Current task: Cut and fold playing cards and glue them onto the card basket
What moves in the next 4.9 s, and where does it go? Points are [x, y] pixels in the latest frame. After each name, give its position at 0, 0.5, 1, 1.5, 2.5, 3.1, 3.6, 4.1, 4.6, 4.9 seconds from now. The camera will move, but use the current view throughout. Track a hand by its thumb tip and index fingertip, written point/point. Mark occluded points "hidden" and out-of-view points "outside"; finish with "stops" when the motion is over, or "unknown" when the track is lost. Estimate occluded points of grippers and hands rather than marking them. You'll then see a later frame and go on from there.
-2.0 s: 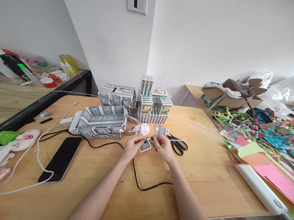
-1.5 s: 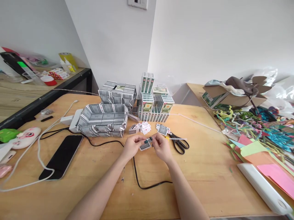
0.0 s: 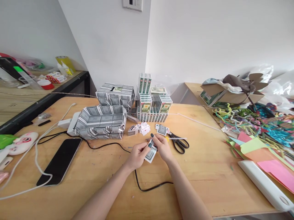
yellow hot glue gun: [167, 139] [167, 139] [167, 139] [167, 139] [167, 139] [167, 139] [161, 140] [159, 139] [159, 137] [157, 137]
gray-backed playing card with tab: [151, 153] [150, 154] [157, 130] [160, 129] stops
queen playing card: hidden hidden hidden hidden [134, 126] [142, 136] [135, 135] [133, 134] [139, 138] [141, 139]
left hand: [151, 146]/[146, 154] [151, 147]/[143, 155] [137, 137]/[139, 140] [133, 136]/[132, 129] [133, 135]/[134, 130] [142, 142]/[144, 132] [134, 134]/[132, 132] [129, 135]/[130, 135] [134, 138]/[136, 139] [135, 139]/[138, 137]
right hand: [153, 135]/[151, 143] [153, 137]/[153, 141] [170, 129]/[168, 134] [172, 130]/[176, 127] [142, 125]/[140, 126] [147, 143]/[142, 142] [162, 144]/[168, 142] [159, 143]/[165, 138] [158, 140]/[168, 137] [158, 141]/[165, 138]

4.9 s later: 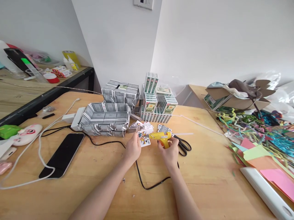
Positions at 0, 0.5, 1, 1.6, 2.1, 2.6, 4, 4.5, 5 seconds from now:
queen playing card: [144, 139] [143, 139] [142, 137] [139, 134] [138, 134] [143, 138] [144, 143] stops
small cut card piece: hidden hidden hidden hidden [148, 128] [147, 137] [150, 139] stops
left hand: [138, 138]/[141, 136] [138, 138]/[140, 139] [137, 134]/[138, 138] [134, 133]/[135, 134] [133, 132]/[134, 135] [136, 135]/[139, 136] [146, 138]/[144, 136] [146, 139]/[142, 136] [145, 141]/[146, 142]
right hand: [160, 142]/[168, 139] [162, 142]/[168, 138] [165, 143]/[170, 140] [155, 131]/[152, 132] [152, 129]/[151, 129] [150, 137]/[150, 140] [152, 139]/[153, 143] [151, 140]/[150, 143] [152, 141]/[149, 143]

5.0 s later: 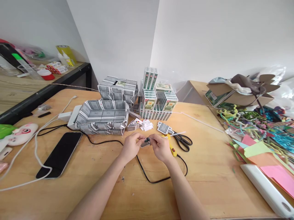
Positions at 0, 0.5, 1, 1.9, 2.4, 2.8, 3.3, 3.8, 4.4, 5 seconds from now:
yellow hot glue gun: [170, 145] [170, 145] [170, 145] [170, 145] [170, 145] [170, 145] [163, 139] [166, 130] [162, 132] [165, 131]
queen playing card: [145, 142] [146, 141] [147, 140] [163, 128] [163, 128] [163, 128] [163, 128] hidden hidden hidden
small cut card piece: [149, 139] [151, 138] [154, 136] hidden hidden hidden hidden hidden hidden hidden
jack playing card: hidden hidden hidden [136, 124] [140, 133] [144, 135] [140, 131] [142, 134] [144, 136] [143, 136]
left hand: [144, 140]/[145, 140] [144, 139]/[146, 139] [144, 137]/[146, 136] [135, 133]/[137, 130] [137, 130]/[144, 129] [140, 134]/[143, 129] [138, 133]/[140, 125] [139, 134]/[139, 134] [136, 135]/[138, 136] [136, 134]/[137, 137]
right hand: [152, 140]/[148, 142] [154, 138]/[149, 140] [157, 135]/[154, 136] [142, 124]/[140, 126] [146, 138]/[140, 138] [159, 137]/[160, 137] [163, 143]/[168, 140] [164, 135]/[170, 134] [162, 138]/[164, 140] [165, 138]/[166, 139]

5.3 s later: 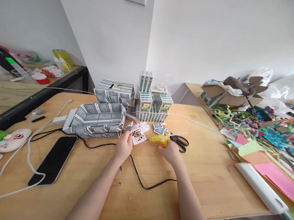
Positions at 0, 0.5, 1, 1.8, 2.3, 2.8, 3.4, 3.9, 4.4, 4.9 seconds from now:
yellow hot glue gun: [161, 139] [154, 143] stops
jack playing card: [138, 137] [138, 137] [135, 134] [141, 140] [141, 141] [140, 144] [142, 148] [144, 149] [146, 153] [148, 147]
small cut card piece: hidden hidden [148, 124] [145, 137] [147, 138] [146, 140] [146, 143] [148, 143] [150, 140] [152, 139]
left hand: [131, 136]/[133, 137] [132, 135]/[135, 135] [129, 134]/[132, 132] [134, 137]/[138, 135] [135, 137]/[138, 137] [140, 137]/[140, 136] [143, 144]/[143, 146] [145, 143]/[142, 148] [147, 145]/[142, 151] [146, 142]/[143, 149]
right hand: [161, 146]/[164, 145] [152, 130]/[148, 128] [151, 124]/[151, 124] [149, 135]/[152, 141] [150, 136]/[154, 141] [150, 139]/[149, 143] [149, 142]/[146, 146] [150, 141]/[148, 144] [153, 134]/[149, 140] [155, 132]/[158, 142]

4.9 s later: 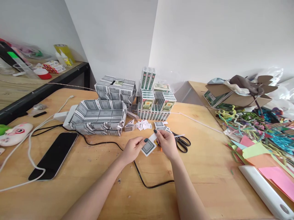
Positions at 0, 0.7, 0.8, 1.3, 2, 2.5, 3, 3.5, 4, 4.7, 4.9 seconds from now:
yellow hot glue gun: [157, 143] [157, 143] [157, 143] [157, 143] [157, 143] [159, 141] [163, 137] [161, 137] [161, 137] [159, 141] [160, 145]
jack playing card: [148, 147] [161, 128] [161, 128] [161, 128] [161, 128] [161, 128] [161, 128] [161, 128] [161, 128] [161, 128] hidden
ten of spades playing card: hidden hidden [136, 124] [134, 125] [143, 133] [135, 135] [140, 136] [142, 137] [142, 137] [135, 130] [136, 131]
left hand: [147, 140]/[144, 148] [137, 135]/[134, 143] [136, 135]/[134, 143] [137, 135]/[136, 135] [142, 143]/[140, 127] [131, 135]/[139, 130] [134, 134]/[136, 134] [136, 136]/[137, 136] [135, 136]/[137, 137] [129, 132]/[130, 131] [130, 132]/[131, 132]
right hand: [157, 131]/[159, 141] [144, 123]/[140, 123] [138, 125]/[135, 125] [138, 123]/[139, 125] [159, 136]/[161, 136] [160, 146]/[167, 142] [160, 143]/[170, 132] [160, 146]/[162, 131] [162, 146]/[162, 131] [160, 144]/[164, 132] [161, 130]/[158, 127]

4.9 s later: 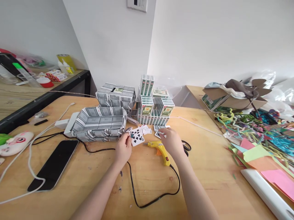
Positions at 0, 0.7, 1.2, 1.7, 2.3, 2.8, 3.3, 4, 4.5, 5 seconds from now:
ten of spades playing card: [136, 137] [137, 137] [139, 140] [142, 143] [144, 146] [143, 150] [143, 151] [142, 154] [154, 135] hidden
small cut card piece: hidden [146, 130] [149, 139] [148, 141] [149, 142] [148, 144] [147, 146] [147, 145] [163, 135] hidden
left hand: [130, 138]/[132, 138] [130, 138]/[132, 138] [133, 139]/[134, 138] [136, 141]/[138, 141] [139, 145]/[143, 142] [144, 144]/[143, 142] [143, 147]/[142, 142] [144, 147]/[141, 151] [140, 140]/[141, 142] [134, 142]/[132, 153]
right hand: [161, 135]/[158, 132] [151, 132]/[150, 133] [155, 138]/[158, 144] [152, 139]/[155, 147] [153, 139]/[155, 148] [151, 143]/[149, 149] [150, 146]/[145, 149] [151, 143]/[148, 145] [166, 135]/[164, 135] [146, 133]/[143, 132]

